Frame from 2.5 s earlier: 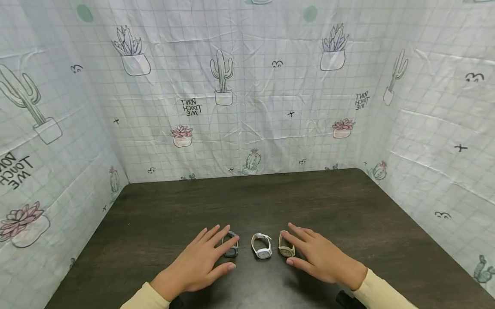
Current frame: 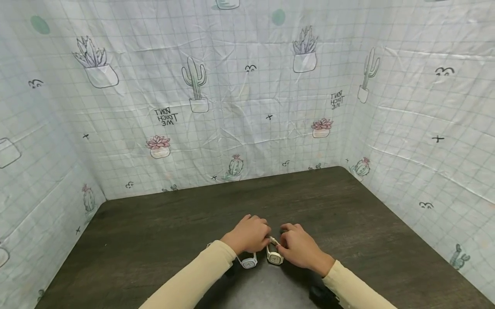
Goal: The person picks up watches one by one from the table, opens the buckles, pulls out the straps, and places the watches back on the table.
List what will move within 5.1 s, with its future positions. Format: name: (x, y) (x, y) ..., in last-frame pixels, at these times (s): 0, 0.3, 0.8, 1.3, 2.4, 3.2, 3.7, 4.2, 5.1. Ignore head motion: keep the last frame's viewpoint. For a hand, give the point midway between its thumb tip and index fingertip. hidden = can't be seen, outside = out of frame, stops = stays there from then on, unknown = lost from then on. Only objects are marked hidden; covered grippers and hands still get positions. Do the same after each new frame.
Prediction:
beige wristwatch: (274, 252) (274, 253) (274, 254) (275, 249) (259, 223) (237, 231) (232, 229) stops
left hand: (272, 241) (273, 240) (271, 243) (273, 238) (257, 219) (239, 231) (233, 230) stops
right hand: (284, 250) (285, 251) (283, 251) (283, 245) (265, 225) (246, 233) (239, 232) stops

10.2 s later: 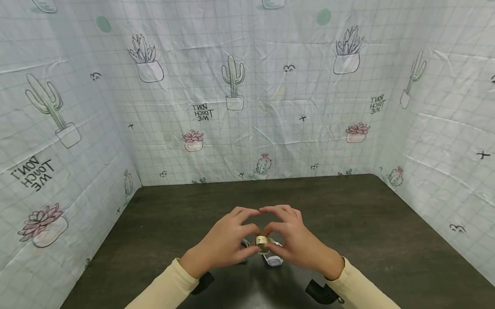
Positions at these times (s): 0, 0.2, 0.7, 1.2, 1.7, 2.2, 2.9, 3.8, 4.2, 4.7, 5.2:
beige wristwatch: (262, 243) (263, 244) (262, 247) (262, 249) (262, 249) (262, 250) (267, 254) stops
right hand: (267, 244) (268, 245) (266, 247) (265, 248) (265, 248) (265, 248) (264, 254) (264, 247) stops

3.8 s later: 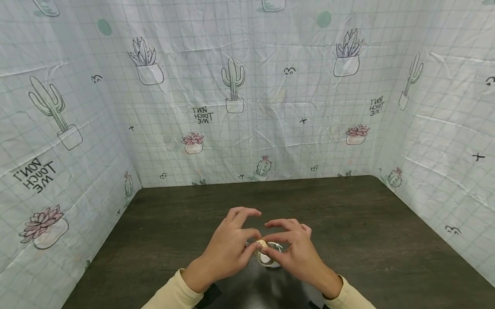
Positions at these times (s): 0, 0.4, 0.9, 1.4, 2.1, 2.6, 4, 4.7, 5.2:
right hand: (263, 247) (263, 248) (261, 250) (261, 249) (262, 255) (261, 251) (265, 257) stops

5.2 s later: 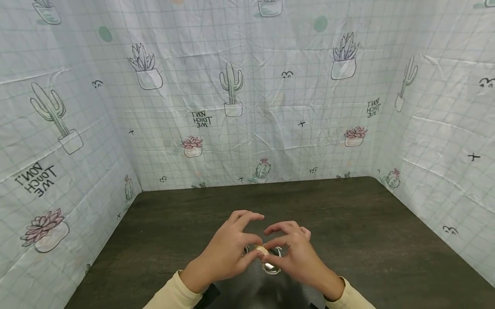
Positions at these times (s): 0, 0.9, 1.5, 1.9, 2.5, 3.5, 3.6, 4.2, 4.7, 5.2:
left hand: (267, 252) (262, 245) (262, 243) (264, 242) (264, 243) (267, 247) stops

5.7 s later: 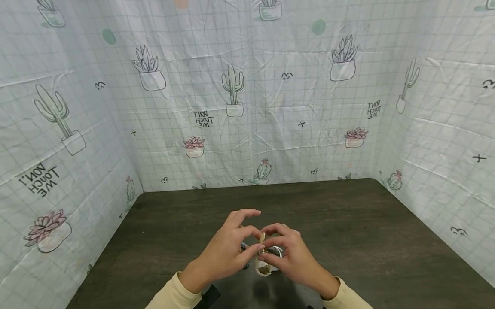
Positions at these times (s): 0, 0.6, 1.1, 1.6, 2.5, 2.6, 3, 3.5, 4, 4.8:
left hand: (267, 246) (259, 251) (264, 259) (262, 259) (267, 252) (268, 251) (267, 251) (268, 251) (268, 254) (263, 261)
right hand: (260, 255) (263, 255) (261, 257) (261, 256) (261, 247) (261, 246) (261, 247) (263, 244) (263, 248) (272, 239)

